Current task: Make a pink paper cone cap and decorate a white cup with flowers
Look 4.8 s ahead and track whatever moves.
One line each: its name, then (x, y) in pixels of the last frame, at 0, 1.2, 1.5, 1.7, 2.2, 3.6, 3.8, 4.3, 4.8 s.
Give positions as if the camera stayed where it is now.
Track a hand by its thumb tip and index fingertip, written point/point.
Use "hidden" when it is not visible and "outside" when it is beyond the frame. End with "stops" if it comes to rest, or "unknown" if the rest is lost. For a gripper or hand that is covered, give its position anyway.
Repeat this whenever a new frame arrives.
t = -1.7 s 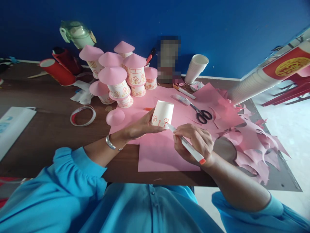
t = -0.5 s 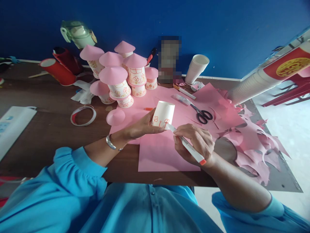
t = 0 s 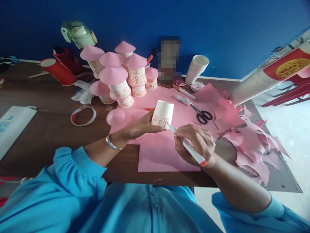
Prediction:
white marker with red tip: (187, 144) (187, 144) (187, 146) (188, 146) (186, 145) (188, 146) (192, 142) (188, 137) (191, 140)
left hand: (169, 131)/(169, 118) (168, 130)/(168, 120) (168, 131)/(168, 119) (168, 131)/(168, 119) (168, 131)/(168, 118) (169, 132)/(169, 117) (166, 131)/(169, 116) (166, 124)/(168, 115) (166, 127)/(167, 119)
right hand: (177, 136)/(175, 136) (177, 134)/(175, 137) (178, 135)/(175, 138) (178, 136)/(176, 138) (177, 135)/(174, 137) (178, 137)/(176, 136) (181, 136)/(180, 132) (177, 134)/(178, 128) (179, 135)/(179, 131)

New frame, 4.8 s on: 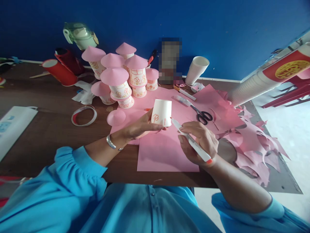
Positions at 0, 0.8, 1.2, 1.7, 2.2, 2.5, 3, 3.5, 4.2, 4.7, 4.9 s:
white marker with red tip: (191, 140) (185, 143) (184, 143) (184, 143) (185, 142) (186, 143) (186, 143) (188, 141) stops
right hand: (179, 136)/(179, 132) (176, 135)/(174, 135) (175, 136)/(173, 137) (174, 135)/(173, 135) (176, 134)/(175, 135) (177, 134)/(175, 135) (177, 135)/(174, 135) (178, 133)/(176, 133) stops

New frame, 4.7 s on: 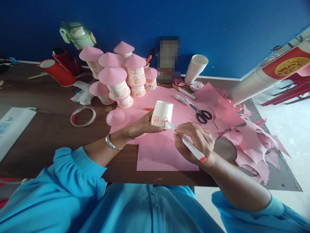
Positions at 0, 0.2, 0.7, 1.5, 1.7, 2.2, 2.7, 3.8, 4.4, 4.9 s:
white paper cup with red flowers: (162, 115) (162, 114) (162, 114) (162, 114) (163, 114) (163, 115) (162, 114) (164, 111) (161, 108) (156, 107)
white marker with red tip: (186, 141) (187, 140) (187, 142) (185, 143) (185, 143) (186, 143) (185, 143) (187, 114) (195, 115) (191, 124)
left hand: (168, 131)/(170, 122) (168, 131)/(171, 121) (167, 130)/(169, 121) (168, 130)/(169, 120) (169, 130)/(169, 119) (167, 130)/(168, 119) (167, 130)/(169, 120) (158, 122)/(166, 111) (156, 121)/(165, 110) (162, 123)/(162, 110)
right hand: (177, 132)/(175, 134) (178, 132)/(176, 133) (178, 132)/(176, 134) (177, 133)/(175, 136) (177, 133)/(175, 136) (177, 134)/(174, 135) (176, 135)/(174, 135) (169, 124)/(179, 108) (179, 121)/(187, 105) (184, 126)/(179, 112)

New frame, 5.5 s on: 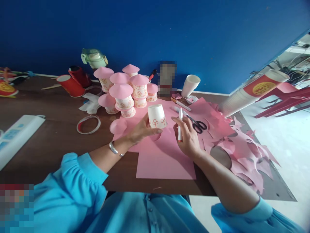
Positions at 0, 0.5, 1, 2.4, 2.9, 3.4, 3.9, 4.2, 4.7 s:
white marker with red tip: (180, 124) (180, 125) (186, 146) (183, 145) stops
left hand: (163, 130)/(160, 117) (164, 132)/(160, 117) (166, 133)/(161, 122) (167, 136)/(162, 121) (166, 135)/(162, 122) (166, 136)/(162, 122) stops
right hand: (177, 129)/(171, 118) (170, 131)/(172, 117) (177, 142)/(175, 134) (174, 141)/(172, 140) stops

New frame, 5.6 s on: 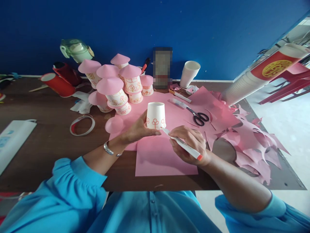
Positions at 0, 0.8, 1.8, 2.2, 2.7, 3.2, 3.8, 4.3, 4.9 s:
white marker with red tip: (182, 144) (181, 143) (188, 143) (189, 141) (187, 140) (191, 141) (185, 143) stops
left hand: (163, 134)/(160, 114) (163, 134)/(159, 114) (161, 128)/(162, 113) (162, 129)/(163, 117) (163, 131)/(163, 118) (161, 128)/(164, 116) (162, 133)/(161, 116) (160, 131)/(165, 116) (161, 132)/(166, 118)
right hand: (172, 139)/(169, 137) (171, 138)/(169, 138) (177, 138)/(175, 136) (178, 136)/(177, 135) (177, 135)/(175, 135) (179, 136)/(177, 132) (174, 141)/(171, 135) (174, 138)/(172, 136) (174, 137)/(171, 137)

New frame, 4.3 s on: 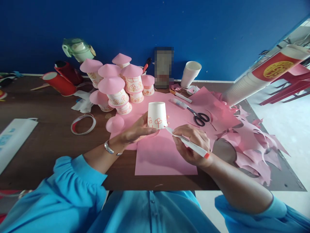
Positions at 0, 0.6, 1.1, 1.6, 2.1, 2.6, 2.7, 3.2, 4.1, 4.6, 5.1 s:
left hand: (161, 131)/(165, 116) (162, 132)/(166, 118) (159, 128)/(164, 114) (162, 131)/(163, 119) (161, 131)/(166, 121) (161, 132)/(165, 121) (161, 133)/(165, 121) (158, 130)/(163, 118) (160, 131)/(166, 124) stops
right hand: (175, 137)/(173, 136) (174, 137)/(172, 137) (177, 135)/(175, 128) (176, 139)/(173, 132) (175, 137)/(171, 136) (174, 137)/(170, 135) (174, 138)/(171, 135) (177, 138)/(173, 135) (177, 139)/(174, 137) (175, 142)/(172, 137) (177, 139)/(174, 136)

